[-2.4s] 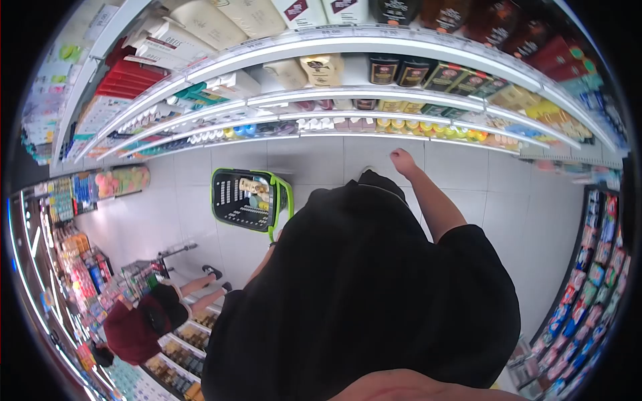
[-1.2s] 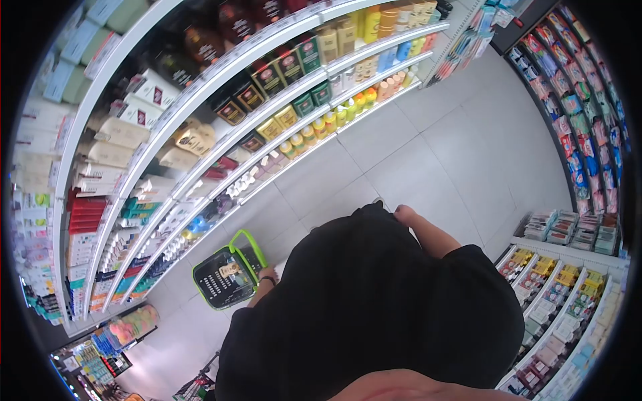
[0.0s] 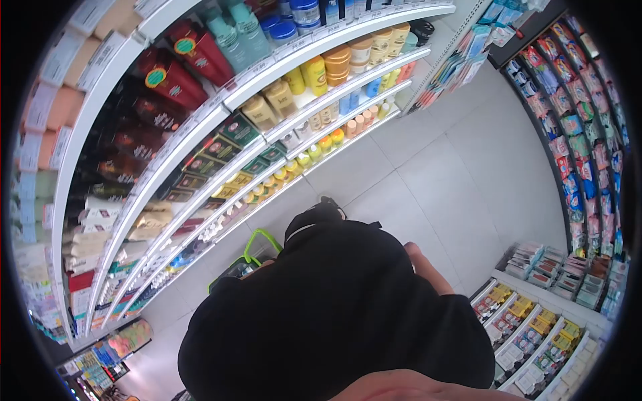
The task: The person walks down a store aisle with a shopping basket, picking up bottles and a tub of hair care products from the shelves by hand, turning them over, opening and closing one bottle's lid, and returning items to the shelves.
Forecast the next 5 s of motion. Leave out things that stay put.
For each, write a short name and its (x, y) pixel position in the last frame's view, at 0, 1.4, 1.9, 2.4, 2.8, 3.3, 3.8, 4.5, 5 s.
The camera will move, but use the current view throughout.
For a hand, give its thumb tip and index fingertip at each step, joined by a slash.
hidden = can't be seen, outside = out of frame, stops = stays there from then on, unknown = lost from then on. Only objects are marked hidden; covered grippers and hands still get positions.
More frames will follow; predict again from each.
black shopping basket with green rim and handles: (239, 273) (301, 212) (335, 181) (352, 166) (359, 157) (365, 154) stops
cream hair mask tub with gold lid: (398, 39) (398, 39) (398, 39) (398, 39) (398, 39) (421, 50) (411, 63) (405, 87) (419, 71)
left hand: (283, 256)/(282, 256) (340, 216)/(337, 225) (357, 196)/(352, 205) (363, 182)/(357, 189) (360, 170)/(355, 176) (336, 163)/(328, 171) (406, 41)/(409, 42) (384, 74)/(401, 60) (402, 63)/(412, 56)
right hand: (401, 248)/(404, 249) (401, 113)/(402, 115) (417, 101)/(417, 103) (408, 29)/(414, 19) (397, 33)/(402, 20) (425, 47)/(429, 34) (425, 30)/(409, 33) (435, 63)/(412, 41) (451, 73)/(440, 34)

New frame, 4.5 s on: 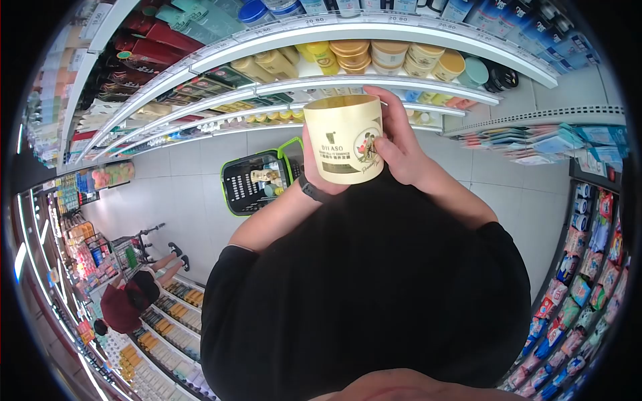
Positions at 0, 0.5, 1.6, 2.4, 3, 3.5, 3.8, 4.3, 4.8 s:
cream hair mask tub with gold lid: (345, 138) (375, 131) (354, 130) (356, 130) (355, 145) (355, 136) (365, 136) (365, 122) (377, 133)
left hand: (308, 114)/(359, 104) (326, 116)/(374, 107) (324, 110)/(370, 101) (312, 117)/(370, 105) (307, 124)/(356, 107) (308, 124)/(360, 104) (306, 124)/(357, 106) (326, 120)/(368, 102) (350, 133)/(386, 115)
right hand: (371, 144)/(370, 90) (379, 175)/(416, 106) (372, 167)/(379, 104) (368, 163)/(387, 95) (377, 178)/(383, 94) (367, 163)/(382, 83) (376, 166)/(392, 84) (385, 158)/(394, 73) (412, 119)/(389, 85)

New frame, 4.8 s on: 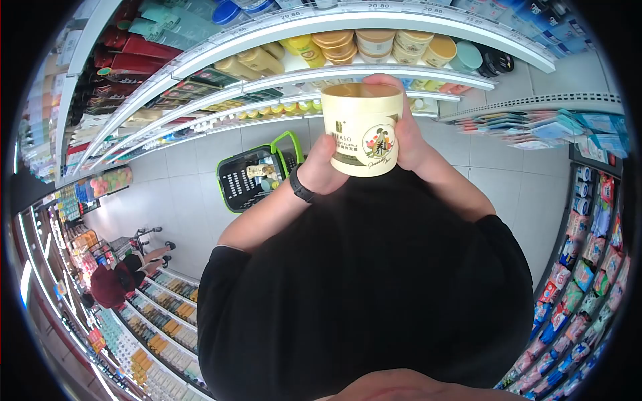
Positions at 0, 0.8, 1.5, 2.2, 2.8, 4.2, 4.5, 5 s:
cream hair mask tub with gold lid: (362, 128) (370, 128) (371, 134) (370, 129) (371, 130) (371, 117) (358, 122) (357, 112)
left hand: (327, 136)/(368, 110) (334, 126)/(369, 106) (343, 139)/(380, 116) unknown
right hand: (394, 115)/(370, 79) (409, 90)/(364, 79) (415, 94)/(360, 86) (413, 89)/(360, 83) unknown

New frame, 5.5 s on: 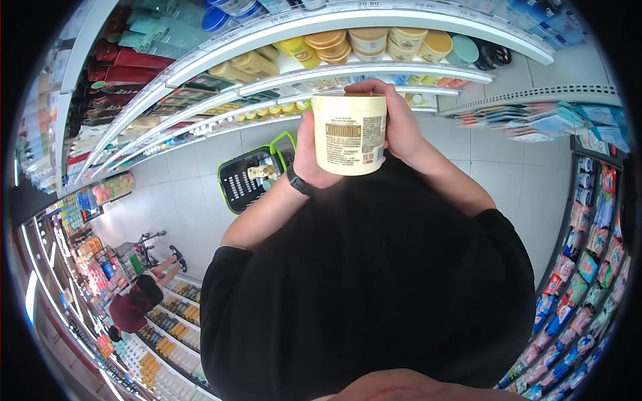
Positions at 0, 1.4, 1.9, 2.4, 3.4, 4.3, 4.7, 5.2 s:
cream hair mask tub with gold lid: (349, 132) (351, 132) (352, 134) (353, 133) (372, 105) (333, 116) (343, 103) (355, 109)
left hand: (301, 108)/(367, 105) (306, 110)/(359, 103) (306, 112)/(358, 105) (306, 111)/(360, 104) (312, 106)/(317, 92) (297, 100)/(337, 83) (298, 99)/(348, 84) (345, 123)/(356, 98)

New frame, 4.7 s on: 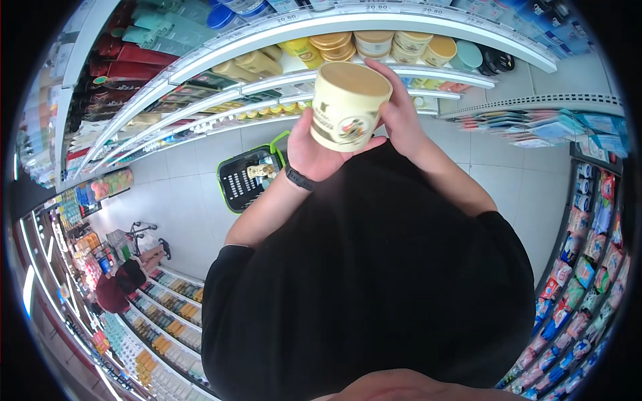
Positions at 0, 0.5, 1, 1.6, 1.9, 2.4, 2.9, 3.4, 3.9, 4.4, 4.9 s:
cream hair mask tub with gold lid: (349, 106) (361, 112) (372, 113) (370, 97) (318, 112) (328, 109) (337, 115) (334, 116) (333, 114) (329, 120) (330, 119)
left hand: (304, 101)/(355, 87) (351, 127)/(362, 102) (358, 134)/(342, 103) (298, 96)/(353, 91) (294, 101)/(340, 86) (299, 103)/(351, 93) (294, 109)/(354, 98) (293, 110)/(348, 98) (295, 109)/(350, 98) (292, 110)/(357, 107) (291, 107)/(358, 105)
right hand: (375, 108)/(369, 65) (397, 81)/(362, 77) (406, 74)/(358, 82) (440, 76)/(383, 59) (346, 146)/(354, 75) (345, 141)/(353, 77) (365, 129)/(359, 84) (367, 127)/(357, 84) (372, 118)/(357, 83) (370, 104)/(362, 92) (369, 103)/(362, 91)

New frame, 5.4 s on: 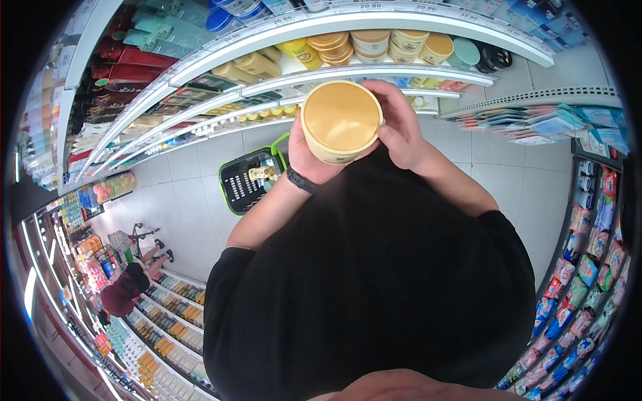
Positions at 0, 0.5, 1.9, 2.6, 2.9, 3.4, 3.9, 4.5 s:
black shopping basket with green rim and handles: (254, 179) (254, 179) (258, 179) (246, 182) (238, 186) (227, 196) (220, 228) (205, 256)
cream hair mask tub with gold lid: (341, 121) (357, 105) (445, 48) (438, 47) stops
left hand: (296, 103)/(346, 92) (319, 103)/(361, 95) (303, 164)/(305, 168) (311, 166)/(310, 171) (312, 171)/(310, 171) (301, 184)/(301, 186) (303, 228)/(303, 226) (273, 252)/(274, 247)
right hand: (374, 129)/(364, 86) (372, 102)/(376, 69) (447, 48)/(459, 33) (461, 57)/(479, 55) (423, 114)/(419, 116) (389, 142)/(393, 138) (345, 176)/(350, 170) (290, 200)/(294, 193)

